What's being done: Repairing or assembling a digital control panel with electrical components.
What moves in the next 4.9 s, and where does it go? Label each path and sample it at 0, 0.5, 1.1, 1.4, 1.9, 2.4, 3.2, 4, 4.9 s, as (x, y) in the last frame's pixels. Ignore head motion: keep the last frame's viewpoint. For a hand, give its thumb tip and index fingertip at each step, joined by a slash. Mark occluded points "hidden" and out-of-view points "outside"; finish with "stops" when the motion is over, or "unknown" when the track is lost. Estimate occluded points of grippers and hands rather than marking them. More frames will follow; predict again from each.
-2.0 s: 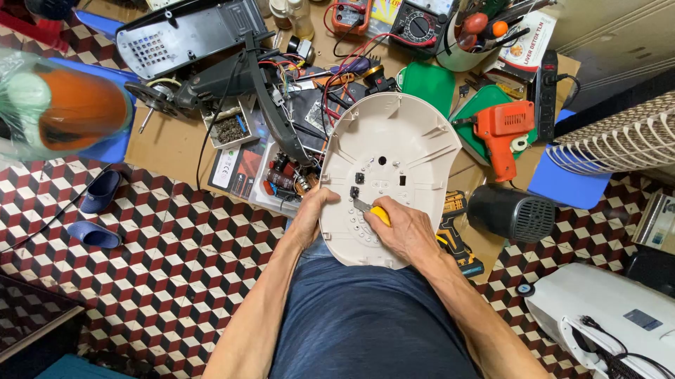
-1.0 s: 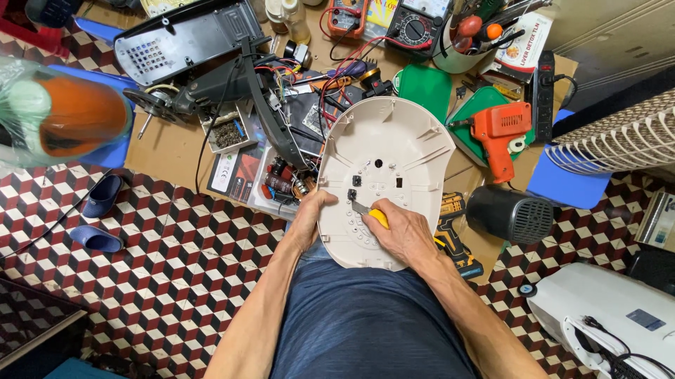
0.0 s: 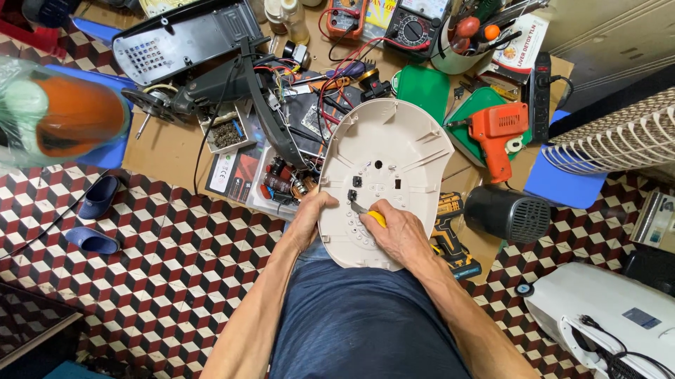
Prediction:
yellow utility knife: (373, 216) (374, 217) (378, 216) (377, 219) (375, 217) (375, 217) (376, 218) (390, 235) (428, 180)
left hand: (333, 201)/(341, 191) (333, 202)/(341, 193) (334, 202)/(342, 191) (332, 202)/(340, 194) (332, 202)/(339, 194) (332, 201)/(338, 193) (335, 203)/(342, 199) (331, 229)/(339, 203) (345, 224)/(345, 193)
right hand: (363, 218)/(372, 213) (365, 218)/(374, 218) (369, 219)/(376, 216) (367, 223)/(375, 217) (365, 220)/(374, 216) (364, 219)/(374, 215) (363, 219)/(373, 218) (379, 239)/(382, 228) (359, 220)/(355, 194)

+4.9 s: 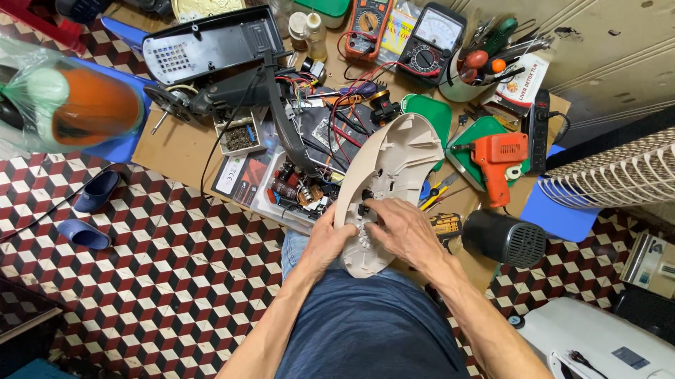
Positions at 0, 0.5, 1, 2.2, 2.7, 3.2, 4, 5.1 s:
beige oval control panel cover: (386, 187) (388, 189) (395, 195) (380, 191) (385, 192) (388, 187) (484, 162) (435, 175)
left hand: (355, 231)/(356, 202) (361, 228)/(360, 199) (363, 232)/(367, 199) (355, 234)/(351, 208) (360, 245)/(353, 209) (356, 231)/(353, 203) (429, 239)/(428, 255) (428, 218)/(421, 212)
right hand: (369, 227)/(368, 201) (371, 220)/(372, 202) (377, 225)/(377, 211) (365, 214)/(368, 207) (369, 217)/(372, 213) (379, 216)/(386, 201) (495, 242)/(500, 215) (451, 248)/(454, 229)

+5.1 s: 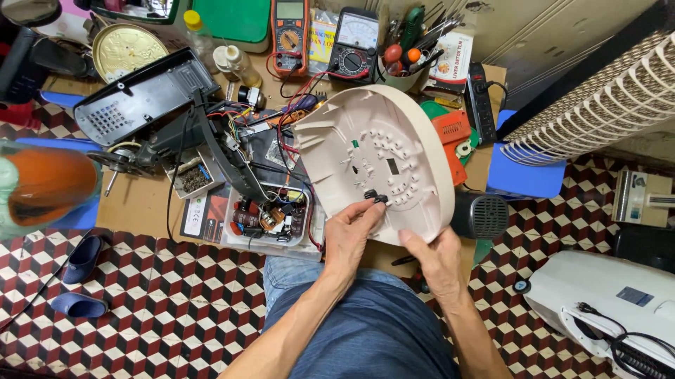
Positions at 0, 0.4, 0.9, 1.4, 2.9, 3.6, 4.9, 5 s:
beige oval control panel cover: (378, 164) (365, 194) (365, 205) (360, 200) (352, 200) (324, 188) (317, 204) (316, 202)
left hand: (380, 208)/(376, 202) (384, 208)/(377, 219) (377, 196)/(368, 182) (369, 190)/(364, 180) (365, 191)/(362, 184) (285, 196)/(299, 185) (281, 218)/(292, 207) (279, 221)/(289, 209)
right hand: (406, 231)/(407, 212) (408, 203)/(408, 204) (387, 161)/(395, 179) (396, 163)/(378, 180) (388, 173)/(369, 175) (399, 179)/(395, 167) (373, 211)/(377, 185) (371, 209)/(375, 183)

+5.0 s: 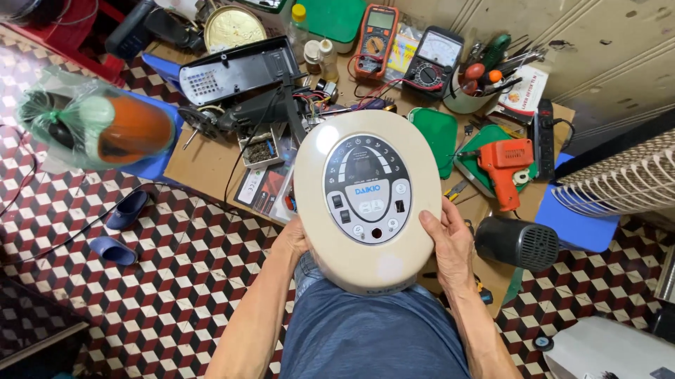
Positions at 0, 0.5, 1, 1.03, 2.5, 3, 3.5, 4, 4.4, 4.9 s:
beige oval control panel cover: (368, 200) (373, 190) (375, 187) (375, 186) (374, 188) (374, 187) (378, 186) (385, 188) (382, 186) (369, 188)
left hand: (327, 211)/(338, 203) (338, 198)/(351, 195) (336, 191)/(348, 186) (336, 191)/(348, 186) (336, 192)/(346, 191) (335, 197)/(346, 190) (341, 201)/(354, 194) (348, 208)/(361, 195) (346, 203)/(356, 195) (334, 202)/(342, 198)
right hand: (425, 214)/(429, 194) (430, 212)/(437, 189) (430, 208)/(439, 186) (430, 209)/(438, 186) (428, 210)/(436, 187) (429, 209)/(437, 187) (431, 210)/(431, 187) (432, 210)/(431, 188) (434, 208)/(433, 186) (427, 200)/(434, 183)

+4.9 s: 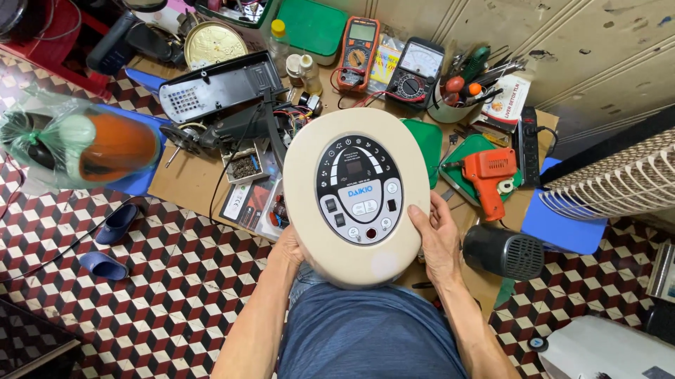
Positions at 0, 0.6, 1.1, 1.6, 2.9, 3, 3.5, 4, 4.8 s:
beige oval control panel cover: (356, 197) (315, 223) (310, 208) (317, 168) (337, 163) (343, 168) (340, 183) (331, 189) (325, 193)
small black socket with wires: (454, 139) (454, 139) (454, 139) hidden (434, 146) (426, 161) (410, 191) (432, 179) (448, 181)
left hand: (322, 211)/(330, 207) (240, 226)/(268, 220) (270, 221)/(263, 215) (277, 179)/(270, 177) (287, 171)/(290, 171) (288, 175)/(290, 176) (284, 189)/(291, 185) (276, 196)/(284, 193) (294, 192)/(288, 196)
right hand: (413, 209)/(421, 191) (374, 223)/(378, 202) (442, 175)/(442, 171) (451, 139)/(453, 138) (437, 158)/(456, 123) (423, 176)/(442, 136) (405, 205)/(427, 162) (435, 192)/(450, 159) (461, 189)/(452, 171)

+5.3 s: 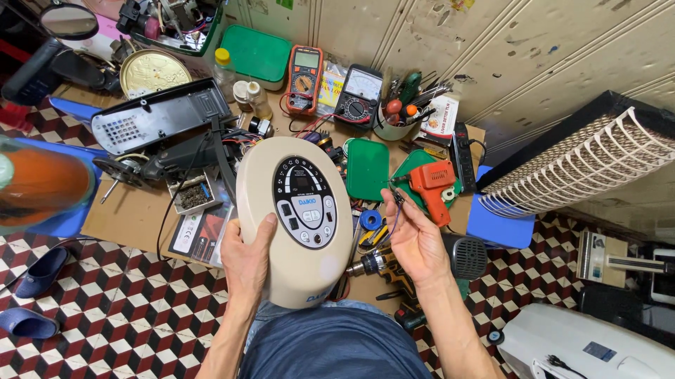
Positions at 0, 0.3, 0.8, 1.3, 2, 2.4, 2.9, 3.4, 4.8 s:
beige oval control panel cover: (294, 220) (295, 220) (310, 204) (365, 207) (384, 203) (382, 203) (396, 191) (344, 190) (356, 208)
small black socket with wires: (398, 197) (397, 197) (398, 200) hidden hidden hidden hidden (460, 178) (420, 180)
left hand: (270, 217)/(261, 220) (275, 218)/(265, 222) (324, 217)/(311, 212) (406, 247)/(396, 204) (434, 264)/(442, 219) (430, 264)/(440, 220) (427, 245)/(419, 229) (291, 204)/(289, 188) (301, 217)/(301, 200)
right hand: (409, 205)/(399, 191) (409, 204)/(398, 190) (409, 208)/(405, 196) (397, 223)/(388, 211) (424, 239)/(417, 230) (413, 233)/(406, 224) (422, 217)/(417, 205) (470, 185)/(468, 170) (437, 183)/(430, 170)

